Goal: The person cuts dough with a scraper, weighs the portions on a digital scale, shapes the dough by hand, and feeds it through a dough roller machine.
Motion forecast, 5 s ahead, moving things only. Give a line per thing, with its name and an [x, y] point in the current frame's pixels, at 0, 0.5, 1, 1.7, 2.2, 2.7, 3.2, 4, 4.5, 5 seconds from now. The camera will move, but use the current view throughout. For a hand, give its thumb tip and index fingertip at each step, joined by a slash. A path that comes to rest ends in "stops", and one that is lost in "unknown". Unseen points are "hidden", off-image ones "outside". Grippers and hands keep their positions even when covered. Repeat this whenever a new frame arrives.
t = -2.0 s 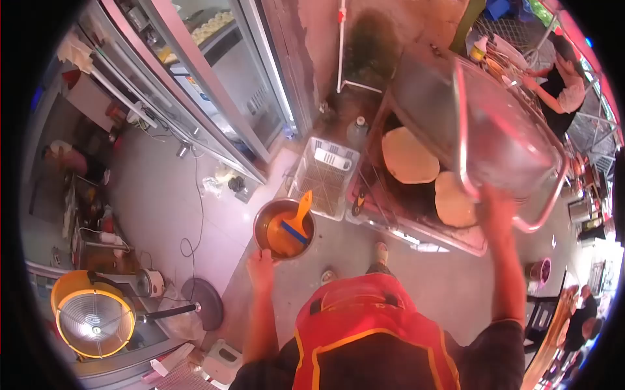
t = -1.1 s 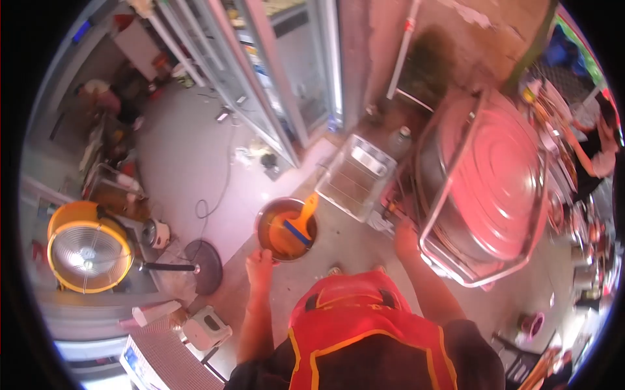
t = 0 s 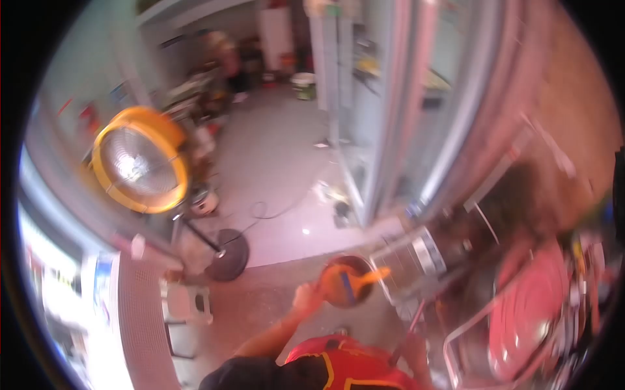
metal oil pot with orange brush: [347, 281] [375, 273] [368, 295] [370, 361] outside outside outside outside outside [282, 317]
metal tongs: [410, 331] [502, 387] outside [540, 383] [565, 338] [567, 327] [575, 283] [572, 293] hidden hidden
left hand: [325, 289]/[320, 294] [347, 276]/[348, 277] [347, 306]/[347, 306] [362, 376]/[350, 377] outside outside outside outside outside [271, 332]/[274, 337]
right hand: [402, 341]/[405, 340] outside outside [531, 389]/[533, 389] [560, 343]/[561, 342] [562, 336]/[563, 335] [573, 294]/[571, 295] [572, 298]/[576, 292] [567, 327]/[574, 315] [451, 239]/[447, 226]

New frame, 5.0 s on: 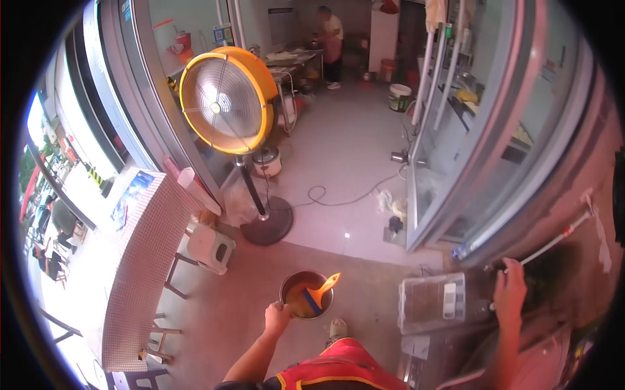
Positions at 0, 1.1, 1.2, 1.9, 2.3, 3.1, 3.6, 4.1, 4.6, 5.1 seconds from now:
metal oil pot with orange brush: [307, 294] [309, 96] [306, 92] [271, 73] stops
black smartphone: hidden [273, 68] [273, 68] [273, 68] [273, 68] [273, 65] [291, 54] [300, 53] [307, 52] [379, 68]
left hand: [288, 305]/[287, 311] [303, 95]/[304, 100] [300, 90]/[301, 94] [274, 72]/[274, 73] [276, 71]/[275, 75] [280, 64]/[278, 65] [296, 52]/[295, 56] [304, 50]/[303, 56] [313, 50]/[311, 56] [377, 66]/[382, 71]
right hand: [501, 277]/[503, 263] [412, 160]/[412, 162] [405, 146]/[405, 148] [358, 85]/[358, 86] [341, 71]/[341, 72] [310, 57]/[308, 57] [291, 51]/[290, 55] [297, 55]/[298, 57] [308, 51]/[305, 55] [343, 68]/[340, 71]

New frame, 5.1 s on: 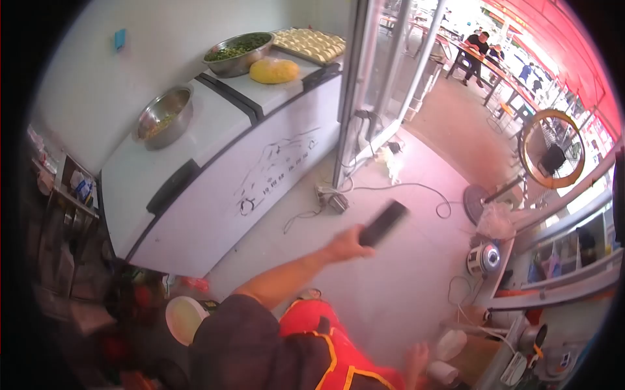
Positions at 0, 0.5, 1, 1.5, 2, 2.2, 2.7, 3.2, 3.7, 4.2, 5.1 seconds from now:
black smartphone: [383, 224] [242, 107] [235, 104] [235, 104] hidden hidden hidden hidden hidden hidden hidden
white digital scale: [514, 370] [514, 370] [514, 370] [514, 370] [514, 370] [514, 370] [515, 385] outside outside outside outside
long wooden rolling pin: outside outside outside outside outside outside outside outside [503, 388] stops
left hand: [371, 253]/[365, 230] [244, 119]/[233, 116] [322, 208]/[321, 190] [405, 347]/[414, 339] [490, 382]/[493, 375] [506, 364]/[504, 362] [509, 386]/[507, 385] outside [503, 388]/[509, 383] outside outside
right hand: [420, 345]/[426, 341] [391, 327]/[403, 321] [383, 367]/[399, 367] outside outside outside outside outside outside outside outside

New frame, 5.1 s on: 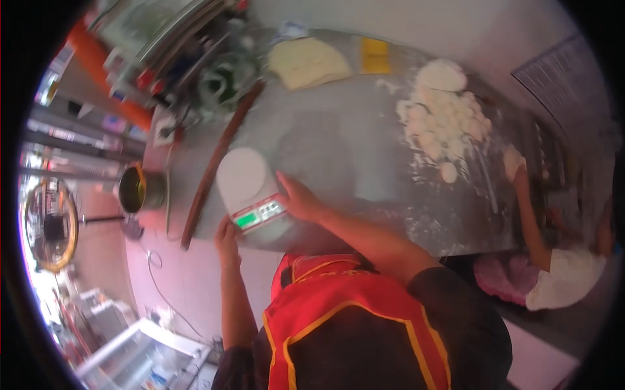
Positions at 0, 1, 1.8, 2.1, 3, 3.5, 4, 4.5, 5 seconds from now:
yellow dough scraper: [373, 56] [373, 56] [373, 56] [373, 56] [365, 52] [409, 121] [396, 174] [394, 174] [418, 169]
bunch of small dough balls: [446, 124] [464, 118] [480, 112] [473, 115] stops
left hand: [232, 226]/[233, 217] [348, 151]/[342, 136] [344, 151]/[340, 136] [337, 157]/[333, 142] [347, 149]/[340, 135] [343, 160]/[333, 143] [284, 227]/[267, 214] [290, 218]/[284, 215] [339, 210]/[333, 194]
right hand: [281, 197]/[282, 172] [435, 143]/[438, 128] [466, 117]/[466, 106] [452, 176]/[450, 165] [368, 55]/[373, 58] [423, 131]/[425, 122] [409, 189]/[411, 179] [409, 190]/[411, 181] [427, 184]/[427, 174]

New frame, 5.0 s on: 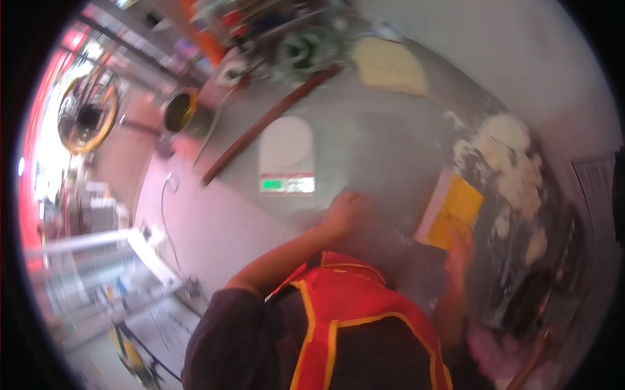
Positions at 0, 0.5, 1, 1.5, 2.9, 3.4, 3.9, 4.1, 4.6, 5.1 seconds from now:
yellow dough scraper: [451, 211] [470, 255] [474, 268] [496, 215] [387, 56] [450, 99] [403, 100] [441, 90] [456, 190] [441, 232]
cut slab of dough: hidden hidden hidden hidden [382, 85] [392, 81] [369, 93] [358, 117] [404, 168] [394, 171]
left hand: [362, 215]/[363, 197] [442, 164]/[442, 137] [441, 214]/[455, 196] [416, 201]/[427, 178] [404, 103]/[404, 83] [414, 95]/[417, 73] [376, 112]/[381, 93] [374, 137]/[377, 118] [394, 180]/[398, 161] [384, 191]/[375, 170]
right hand: [452, 228]/[457, 219] [460, 271]/[465, 267] [461, 286]/[466, 283] [486, 233]/[491, 228] [404, 63]/[403, 58] [452, 111]/[462, 96] [406, 110]/[409, 88] [450, 108]/[452, 85] [462, 202]/[478, 184] [436, 212]/[453, 195]

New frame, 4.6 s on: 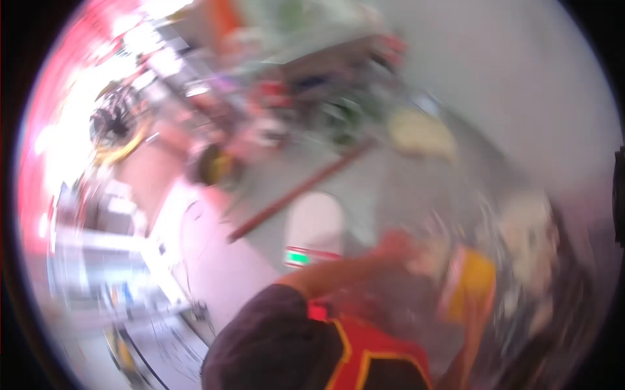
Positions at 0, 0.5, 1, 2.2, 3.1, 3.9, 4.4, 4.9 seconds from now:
yellow dough scraper: [469, 286] [451, 313] [449, 293] [401, 258] [432, 300] [420, 282] [411, 265] [409, 264]
cut slab of dough: [425, 255] [415, 259] [413, 265] [421, 257] [417, 259] [418, 259] [424, 256] [424, 256]
left hand: [414, 263]/[421, 246] [403, 275]/[397, 254] [395, 275]/[386, 253] [316, 223]/[304, 207] [416, 258]/[409, 246] [407, 260]/[398, 248] [401, 257]/[397, 255] [325, 206]/[324, 198]
right hand: [473, 293]/[492, 275] [448, 299]/[467, 282] [446, 313]/[464, 295] [403, 274]/[416, 252] [427, 317]/[454, 297] [416, 305]/[438, 282] [406, 284]/[425, 260] [402, 284]/[424, 261]

